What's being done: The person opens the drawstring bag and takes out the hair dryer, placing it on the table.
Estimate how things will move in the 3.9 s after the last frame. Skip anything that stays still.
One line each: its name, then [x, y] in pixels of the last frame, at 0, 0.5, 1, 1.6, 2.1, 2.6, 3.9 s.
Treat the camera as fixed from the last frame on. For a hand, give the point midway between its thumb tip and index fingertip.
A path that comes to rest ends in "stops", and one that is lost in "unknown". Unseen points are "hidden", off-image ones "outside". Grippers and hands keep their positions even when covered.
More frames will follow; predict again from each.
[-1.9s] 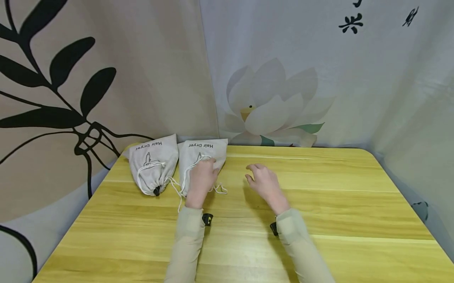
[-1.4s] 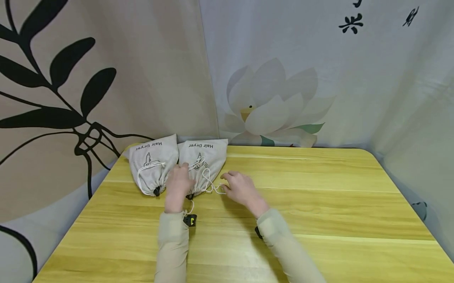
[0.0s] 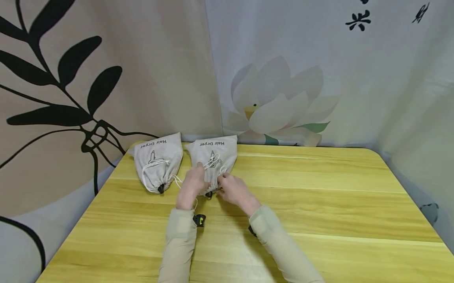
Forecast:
gray drawstring hair dryer bag: [214, 161] [220, 162] [228, 163] [239, 163] [250, 163] [258, 162] [259, 162]
left hand: [203, 176] [210, 177] [216, 179] [228, 180] [240, 179] [248, 180] [251, 185]
right hand: [215, 189] [221, 187] [227, 189] [238, 190] [251, 186] [257, 187] [263, 187]

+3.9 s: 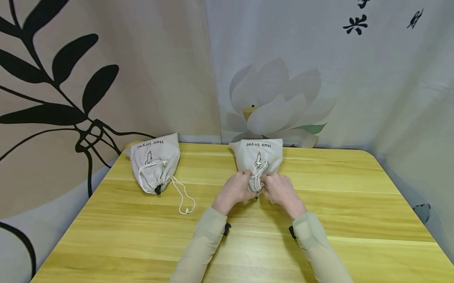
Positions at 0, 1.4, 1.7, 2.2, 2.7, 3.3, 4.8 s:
left hand: [249, 186] [249, 176] [249, 175] [249, 174] [246, 174] [245, 176] [243, 179]
right hand: [261, 188] [265, 179] [265, 178] [265, 177] [264, 177] [265, 177] [272, 180]

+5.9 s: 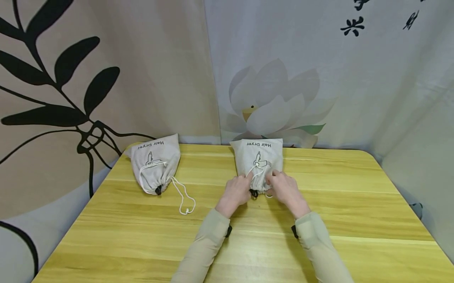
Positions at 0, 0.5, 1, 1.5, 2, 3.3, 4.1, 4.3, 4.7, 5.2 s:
left hand: [244, 185] [246, 180] [245, 177] [244, 177] [243, 177] [239, 178] stops
right hand: [264, 189] [269, 183] [270, 180] [273, 179] [275, 179] [281, 179] [283, 179] [284, 179] [286, 179] [289, 180]

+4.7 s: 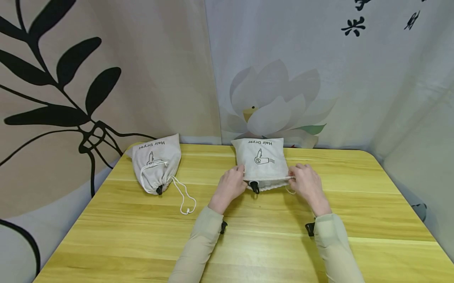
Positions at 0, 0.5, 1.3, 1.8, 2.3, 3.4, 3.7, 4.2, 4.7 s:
gray drawstring hair dryer bag: [262, 163] [263, 162] [263, 163] [263, 163] [263, 163] [264, 171] stops
white hair dryer with black cord: [254, 186] [254, 186] [254, 186] [257, 183] [260, 185] [280, 194] [279, 193] [285, 194] [288, 194]
left hand: [238, 177] [239, 178] [243, 182] [243, 182] [245, 186] [232, 161] [231, 162] [230, 169] [224, 170]
right hand: [287, 179] [290, 181] [263, 191] [251, 187] [255, 188] [275, 199] [273, 196] [278, 195] [281, 196]

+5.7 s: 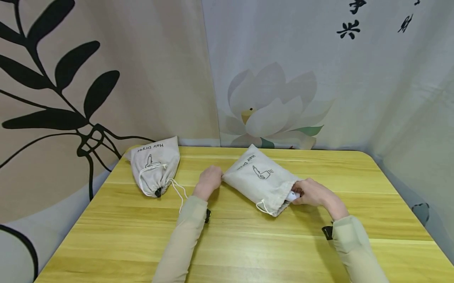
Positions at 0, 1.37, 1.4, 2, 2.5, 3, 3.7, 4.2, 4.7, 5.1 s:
left hand: [214, 181] [239, 167] [239, 167] [239, 169] [235, 171] [233, 171] [235, 176] [233, 185] stops

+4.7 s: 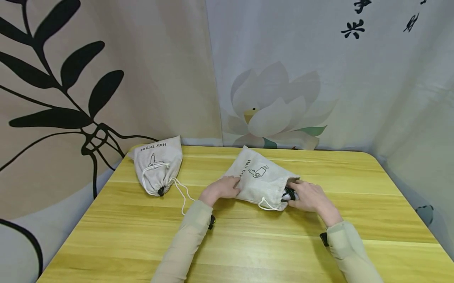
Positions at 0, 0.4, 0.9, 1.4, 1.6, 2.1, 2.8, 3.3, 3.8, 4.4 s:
right hand: [283, 193] [284, 193] [286, 193] [289, 195] [290, 194] [291, 195] [293, 196] [294, 196] stops

